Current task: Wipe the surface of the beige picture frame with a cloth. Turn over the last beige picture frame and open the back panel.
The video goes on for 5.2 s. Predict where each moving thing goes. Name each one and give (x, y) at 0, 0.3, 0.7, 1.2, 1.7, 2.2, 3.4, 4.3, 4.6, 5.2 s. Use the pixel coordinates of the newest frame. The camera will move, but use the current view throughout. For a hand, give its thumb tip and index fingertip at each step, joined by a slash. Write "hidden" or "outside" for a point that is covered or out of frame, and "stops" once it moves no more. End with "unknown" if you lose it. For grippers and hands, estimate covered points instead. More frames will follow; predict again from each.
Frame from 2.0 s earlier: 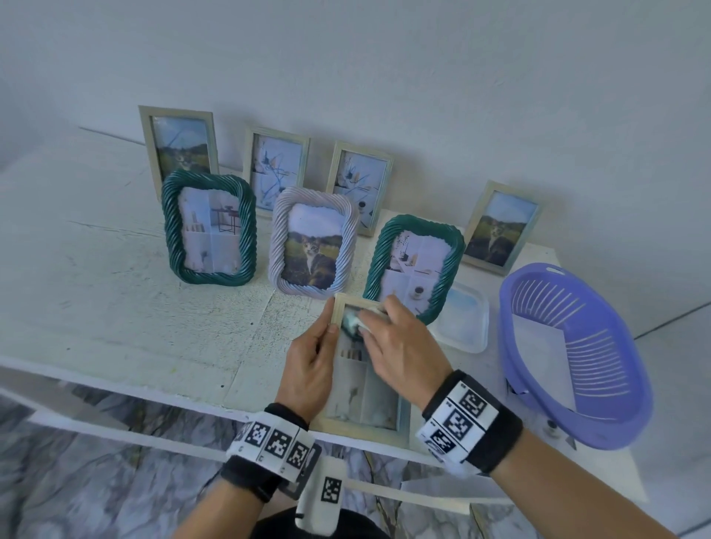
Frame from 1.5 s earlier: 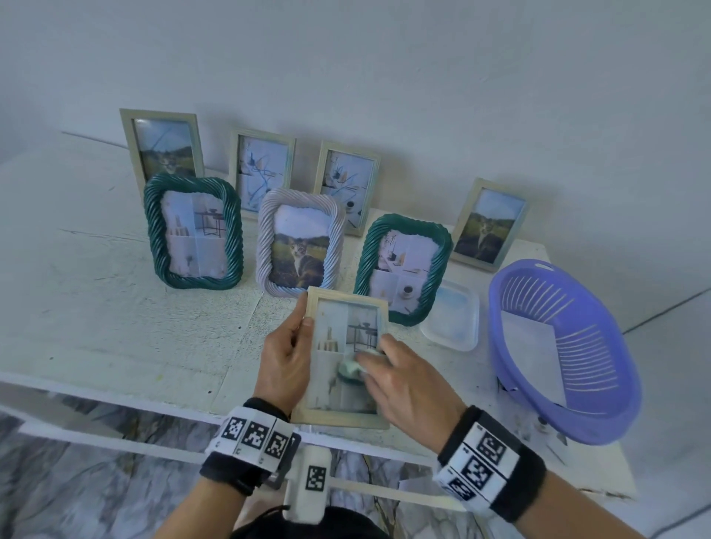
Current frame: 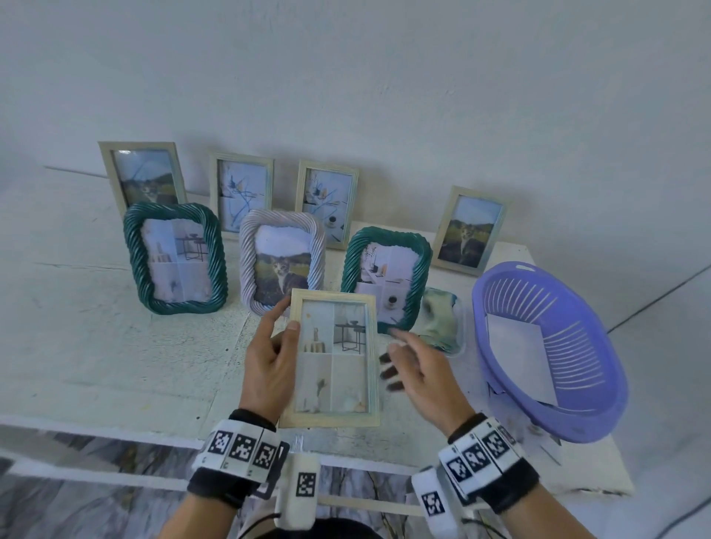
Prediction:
beige picture frame: (332, 359) (353, 353) (338, 359) (355, 348) (415, 287) (456, 123) (405, 205) (393, 209) stops
beige picture frame: (327, 202) (327, 202) (327, 202) (327, 202) (327, 202) (327, 202) (327, 202) (328, 199) (340, 136) (345, 276)
still-life collage photo: (327, 202) (327, 202) (327, 202) (327, 202) (327, 202) (327, 202) (327, 202) (328, 200) (339, 138) (345, 277)
left hand: (292, 322)/(293, 300) (345, 328)/(316, 310) (352, 316)/(361, 319) (360, 322)/(335, 282) (354, 209)/(386, 249) (431, 69)/(428, 111) (390, 175)/(393, 175) (306, 160)/(316, 165) (313, 92)/(324, 95) (307, 208)/(313, 200)
right hand: (392, 348)/(385, 334) (401, 343)/(379, 326) (345, 370)/(349, 322) (386, 341)/(371, 338) (479, 255)/(428, 277) (491, 107)/(491, 91) (432, 194)/(432, 190) (360, 171)/(360, 169) (375, 99)/(377, 103) (388, 250)/(369, 249)

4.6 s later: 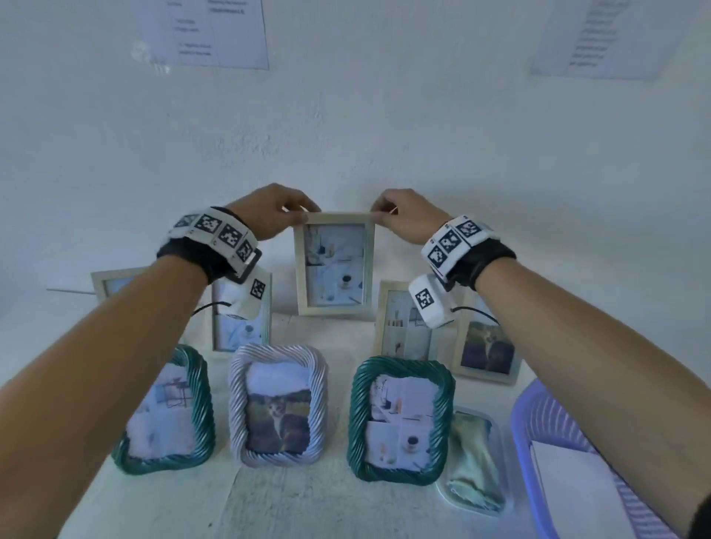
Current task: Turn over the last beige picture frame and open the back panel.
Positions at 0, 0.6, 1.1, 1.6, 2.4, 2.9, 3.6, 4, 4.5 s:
beige picture frame: (334, 264) (345, 470) outside outside outside stops
still-life collage photo: (334, 264) (346, 468) outside hidden hidden hidden hidden hidden hidden
left hand: (305, 215)/(318, 215) (297, 366)/(305, 352) outside/(289, 440) outside outside outside stops
right hand: (372, 214)/(375, 216) (401, 410)/(377, 397) (355, 502)/(317, 504) outside outside (301, 510)/(330, 499) (312, 526)/(318, 518) outside outside

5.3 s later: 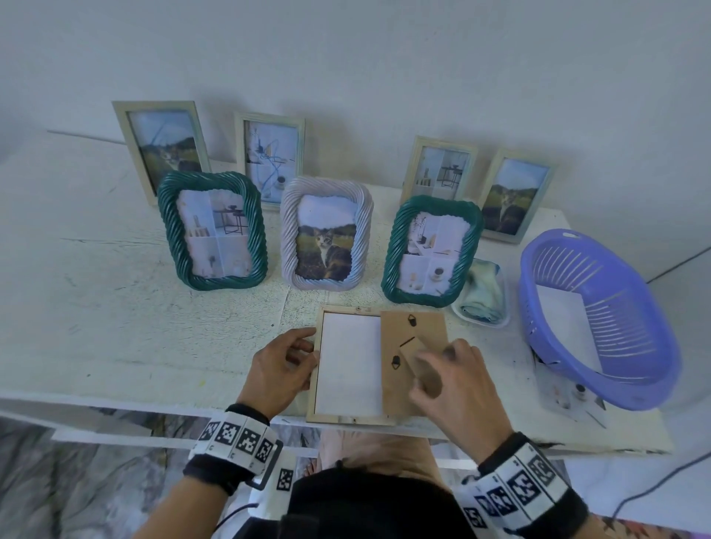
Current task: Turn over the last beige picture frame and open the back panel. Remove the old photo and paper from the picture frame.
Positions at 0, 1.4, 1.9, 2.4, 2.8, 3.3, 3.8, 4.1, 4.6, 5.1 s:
brown back panel with stand: (414, 362) (438, 363) stops
still-life collage photo: (351, 365) (344, 357) (356, 342) (356, 329) (417, 351) (521, 415) (546, 410) (571, 389) (576, 406) (576, 406)
purple plastic basket: (600, 319) (600, 319) (600, 319) (600, 319) (600, 319) (600, 319) (611, 302) (616, 301) (596, 321) (602, 321)
left hand: (316, 354)/(317, 332) (314, 354)/(316, 332) (328, 331)/(315, 303) (343, 311)/(356, 331) (397, 329)/(386, 304) (562, 382)/(569, 340) (594, 343)/(579, 323) (601, 341)/(584, 320) (575, 373)/(564, 351) (593, 378)/(567, 351)
right hand: (412, 383)/(413, 358) (323, 393)/(355, 313) (336, 377)/(368, 300) (384, 340)/(385, 311) (448, 380)/(440, 379) (563, 436)/(553, 435) (593, 433)/(587, 437) (612, 405)/(609, 412) (688, 369)/(710, 396) (558, 305)/(567, 283)

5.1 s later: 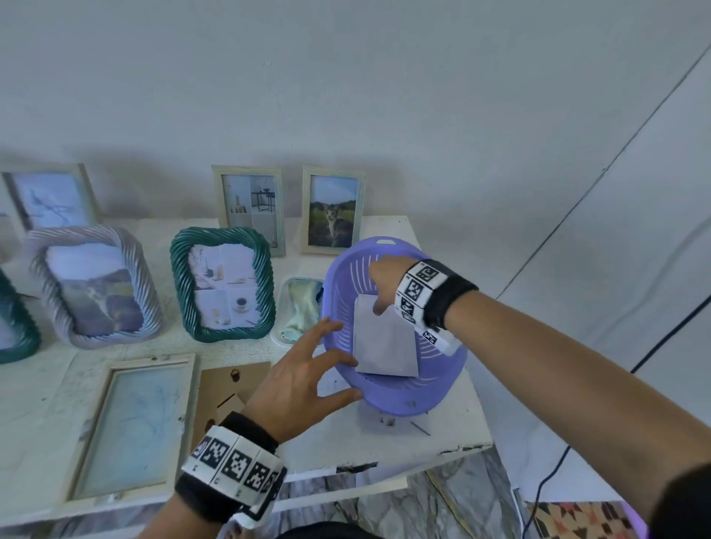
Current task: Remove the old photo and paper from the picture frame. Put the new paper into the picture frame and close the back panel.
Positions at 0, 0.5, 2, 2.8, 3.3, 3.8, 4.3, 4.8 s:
brown back panel with stand: (229, 399) (229, 399) (229, 399) (225, 420) (113, 432) (119, 431) stops
cat photo with white back: (386, 336) (386, 315) (135, 421) (132, 428) hidden hidden hidden hidden
left hand: (362, 392)/(354, 365) (336, 366)/(338, 349) (99, 429)/(97, 404) (83, 438)/(83, 413) (85, 436)/(84, 411) (85, 437)/(84, 412) (84, 438)/(76, 424) (81, 440)/(86, 424)
right hand: (374, 313)/(382, 289) (385, 271)/(377, 272) (166, 425)/(168, 424) (221, 426)/(249, 395) (107, 436)/(149, 407) (181, 428)/(168, 424) (175, 429)/(175, 423) (168, 424)/(181, 419)

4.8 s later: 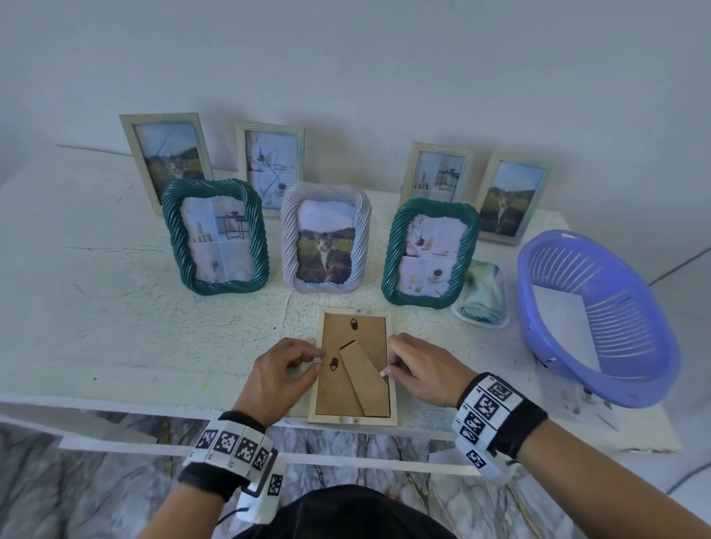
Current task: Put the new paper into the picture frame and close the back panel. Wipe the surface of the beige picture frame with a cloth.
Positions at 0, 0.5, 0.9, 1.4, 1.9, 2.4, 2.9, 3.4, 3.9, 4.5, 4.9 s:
beige picture frame: (354, 367) (354, 367) (352, 367) (351, 366) (352, 367) (401, 350) (422, 350) (364, 337) (352, 336) (373, 343) (377, 349)
light green cloth: (481, 292) (481, 292) (481, 292) (481, 292) (481, 292) (481, 292) (481, 292) (483, 270) (474, 293) (382, 301) (382, 307)
cat photo with white back: hidden hidden hidden hidden hidden hidden (423, 350) (363, 338) (353, 337) (366, 346) (372, 351)
left hand: (319, 367)/(325, 355) (317, 367)/(328, 355) (319, 367)/(325, 355) (318, 367)/(325, 354) (319, 366)/(328, 352) (354, 309)/(374, 309) (393, 315)/(393, 303) (335, 301)/(338, 284) (318, 296)/(313, 266) (342, 302)/(331, 269) (348, 307)/(337, 273)
right hand: (385, 369)/(399, 367) (380, 342)/(384, 327) (374, 338)/(367, 311) (340, 406)/(359, 326) (345, 403)/(360, 335) (420, 328)/(401, 318) (459, 329)/(442, 330) (473, 290)/(476, 267) (475, 312)/(476, 291) (375, 310)/(375, 294) (386, 327)/(381, 312)

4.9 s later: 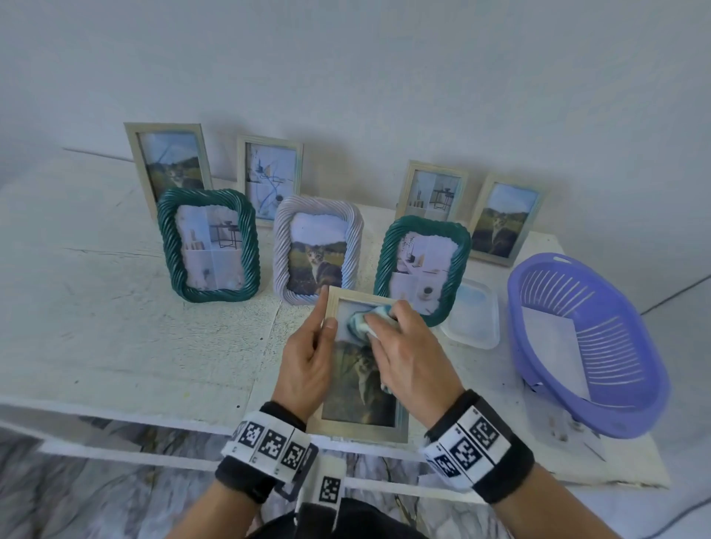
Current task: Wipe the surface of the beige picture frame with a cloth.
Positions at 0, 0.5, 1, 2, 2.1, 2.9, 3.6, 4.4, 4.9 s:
beige picture frame: (361, 365) (358, 353) (351, 353) (346, 353) (347, 350) (349, 361) (348, 351) (339, 343) (384, 342)
light green cloth: (368, 322) (357, 312) (364, 343) (350, 357) (364, 329) (335, 365) (373, 357) (469, 292) (476, 306)
cat photo with white back: (355, 367) (350, 356) (347, 354) (343, 353) (347, 350) (349, 356) (348, 351) (339, 343) (384, 342)
left hand: (333, 321)/(325, 286) (330, 307)/(324, 272) (317, 309)/(310, 274) (309, 311)/(303, 281) (313, 305)/(306, 276) (319, 314)/(314, 283) (313, 308)/(309, 278) (304, 302)/(302, 272) (368, 302)/(352, 289)
right hand: (371, 343)/(367, 327) (360, 333)/(353, 320) (365, 364)/(358, 346) (361, 372)/(352, 365) (382, 343)/(372, 336) (343, 383)/(341, 379) (380, 369)/(369, 357) (466, 310)/(470, 297) (427, 319)/(399, 318)

